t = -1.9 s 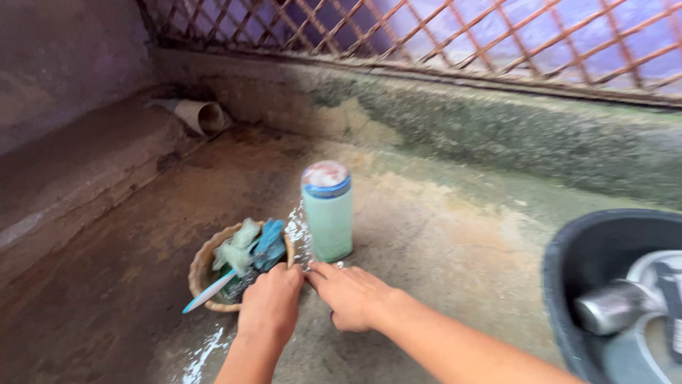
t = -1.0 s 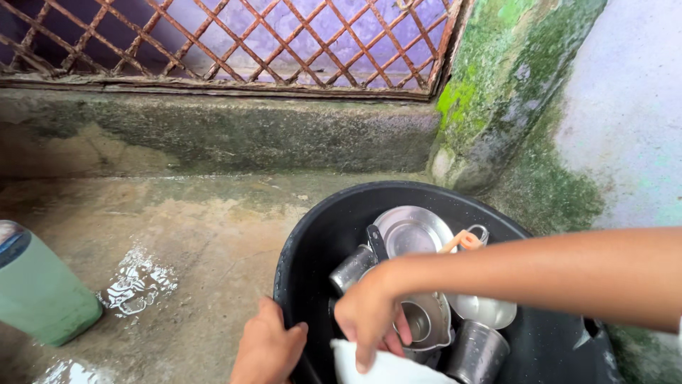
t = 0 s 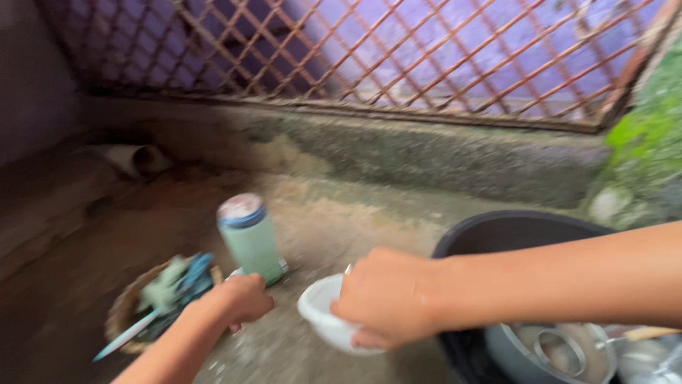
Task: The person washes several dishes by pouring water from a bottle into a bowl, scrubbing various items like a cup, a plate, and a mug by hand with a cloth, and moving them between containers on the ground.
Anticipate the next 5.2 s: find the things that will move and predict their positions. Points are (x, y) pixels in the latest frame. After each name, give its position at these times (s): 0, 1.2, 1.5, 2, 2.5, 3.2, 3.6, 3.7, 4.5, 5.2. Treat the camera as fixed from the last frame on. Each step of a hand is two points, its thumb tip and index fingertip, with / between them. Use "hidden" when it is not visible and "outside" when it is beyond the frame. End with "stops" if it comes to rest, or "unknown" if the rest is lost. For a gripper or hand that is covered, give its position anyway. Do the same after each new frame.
white plastic bowl: (339, 314) outside hidden hidden hidden hidden hidden hidden hidden outside
left hand: (274, 303)/(253, 308) outside outside outside outside outside outside unknown
right hand: (358, 339)/(364, 317) outside outside outside outside outside outside outside (229, 347)/(209, 380) outside

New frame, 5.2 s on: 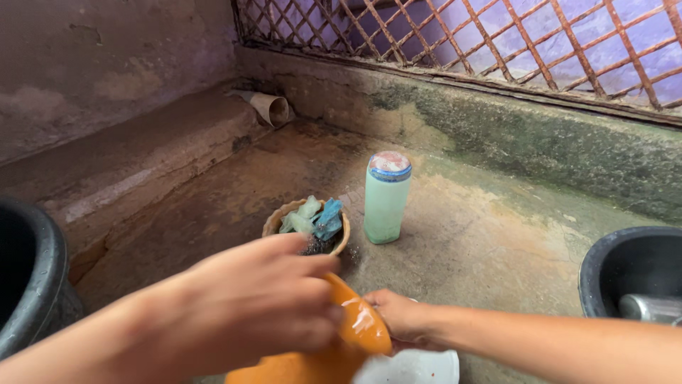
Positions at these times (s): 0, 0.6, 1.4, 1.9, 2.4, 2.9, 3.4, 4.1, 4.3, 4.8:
white plastic bowl: (410, 368) (388, 340) (401, 292) (401, 292) (401, 292) (401, 292) (401, 292) (439, 182) (465, 105) (433, 85)
orange plastic mug: (325, 343) (265, 288) (339, 225) stops
mint green bottle: (386, 201) (386, 201) (386, 201) (385, 206) (391, 199) (320, 189) (346, 215) (358, 181) (373, 204) (384, 210)
blue-rimmed bottle lid: (390, 164) (390, 164) (390, 164) (392, 157) (411, 164) (444, 198) (461, 294) stops
left hand: (286, 328)/(292, 328) (254, 312)/(262, 295) (367, 230)/(360, 181) (379, 242)/(363, 199) (392, 221)/(377, 152) (336, 209)/(370, 143) (354, 243)/(389, 177) (390, 210)/(362, 142) (407, 219)/(376, 156) (425, 216)/(379, 173)
right hand: (354, 323)/(349, 330) outside/(380, 364) (423, 219)/(427, 189) (407, 203)/(370, 157) (402, 201)/(399, 150) (430, 238)/(423, 179) (435, 270)/(451, 248) (474, 193)/(483, 184) (498, 126)/(511, 113) (476, 93)/(490, 65)

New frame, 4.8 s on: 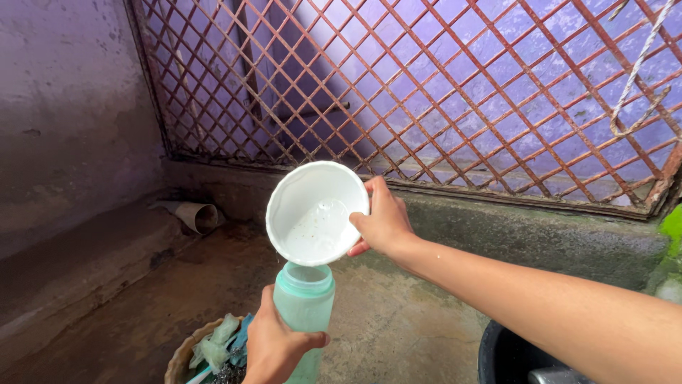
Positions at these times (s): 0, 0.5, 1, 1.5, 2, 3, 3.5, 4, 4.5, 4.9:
white plastic bowl: (317, 213) (308, 207) (320, 206) (343, 272) outside outside stops
mint green bottle: (302, 322) (296, 323) (287, 322) (276, 327) (272, 324) (298, 337) (294, 343) (279, 320) (288, 341) (267, 366)
left hand: (328, 335)/(283, 292) (322, 334)/(280, 294) (315, 336)/(271, 295) (303, 338)/(262, 295) (290, 358)/(264, 291) outside outside (229, 311)/(226, 310) (256, 306)/(248, 314) outside/(251, 333)
right hand: (353, 217)/(362, 192) (349, 214)/(354, 185) (356, 221)/(370, 198) (369, 259)/(342, 236) (347, 366)/(352, 373) (305, 355)/(310, 285) (305, 359)/(312, 288) (309, 320)/(312, 268) (302, 324)/(313, 275) (297, 336)/(300, 320)

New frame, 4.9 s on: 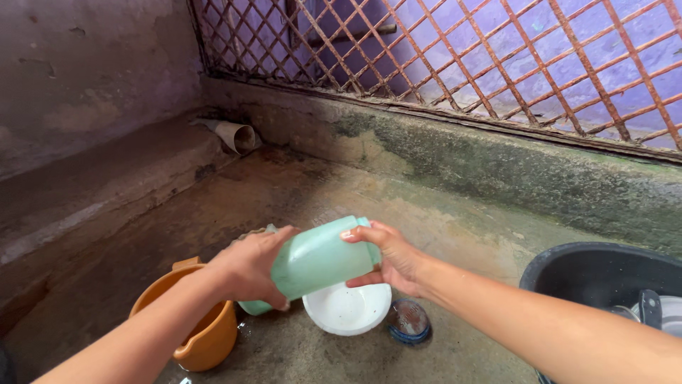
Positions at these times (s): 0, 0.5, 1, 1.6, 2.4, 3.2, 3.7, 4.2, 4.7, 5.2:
mint green bottle: (314, 261) (297, 261) (299, 234) (307, 229) (352, 229) (393, 252) (387, 243) (391, 234) (445, 202) (474, 213)
blue-rimmed bottle lid: (408, 321) (408, 321) (408, 321) (408, 321) (408, 321) (400, 360) (437, 230) (413, 176) (474, 164) (492, 166)
left hand: (286, 310)/(300, 233) (246, 288)/(287, 231) (267, 248)/(308, 206) (280, 242)/(318, 203) (340, 281)/(321, 223) (387, 310)/(366, 240) (378, 293)/(362, 231) (395, 285)/(370, 225) (424, 284)/(389, 192) (421, 313)/(398, 235)
right hand: (346, 236)/(345, 228) (351, 240)/(325, 258) (355, 229)/(332, 247) (359, 227)/(340, 247) (422, 245)/(415, 246) outside/(376, 330) (424, 201)/(413, 212) (396, 194)/(383, 169) (453, 211)/(447, 151) (486, 262)/(469, 241)

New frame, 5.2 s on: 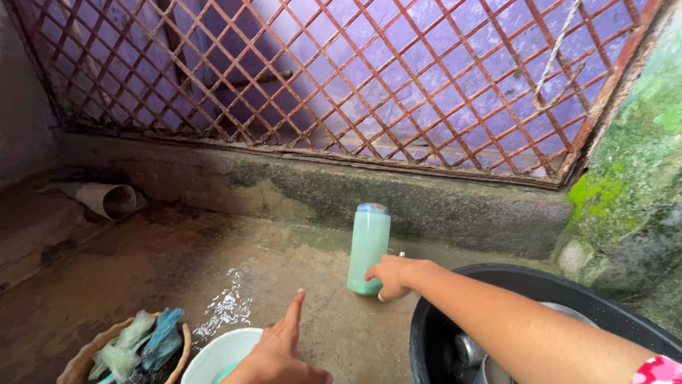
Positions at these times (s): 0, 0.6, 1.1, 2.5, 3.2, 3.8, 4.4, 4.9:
mint green bottle: (369, 251) (354, 249) (351, 234) (358, 230) (369, 238) stops
blue-rimmed bottle lid: (373, 209) (368, 201) (364, 196) (364, 198) (373, 210) stops
left hand: (323, 378)/(295, 293) (304, 332)/(294, 266) (342, 272)/(334, 221) (339, 282)/(329, 230) outside/(218, 360) outside outside outside
right hand: (385, 298)/(369, 279) (357, 298)/(347, 279) (341, 236)/(380, 222) (366, 269)/(375, 250) outside outside outside outside/(153, 379)

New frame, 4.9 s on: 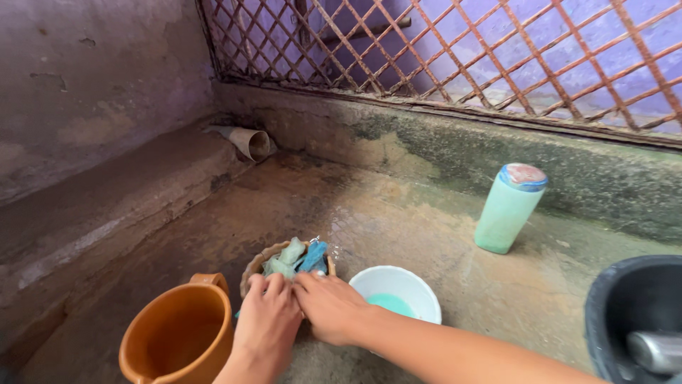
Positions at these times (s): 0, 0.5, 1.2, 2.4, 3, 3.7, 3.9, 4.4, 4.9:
white plastic bowl: (394, 301) (394, 301) (394, 301) (394, 301) (394, 301) (394, 301) (394, 301) (414, 371) outside
pale green cloth: (285, 259) (278, 256) (405, 251) (394, 300) (394, 300) (394, 300) (394, 300) (392, 377) outside
tan scalloped bowl with scrubbers: (288, 272) (288, 272) (288, 272) (300, 241) (377, 180) (424, 218) (429, 212) (407, 241) (407, 241)
left hand: (279, 328)/(278, 301) (261, 303)/(264, 279) (324, 290)/(325, 259) (311, 267)/(269, 210) (331, 253)/(297, 226) (348, 278)/(326, 243) (343, 297)/(332, 265) (363, 362)/(370, 321) outside/(367, 327)
right hand: (311, 319)/(301, 297) (287, 271)/(286, 271) (396, 203)/(388, 212) (324, 281)/(292, 271) (367, 173)/(366, 167) (416, 265)/(410, 229) (402, 252)/(394, 228) (416, 371)/(395, 356) outside/(409, 371)

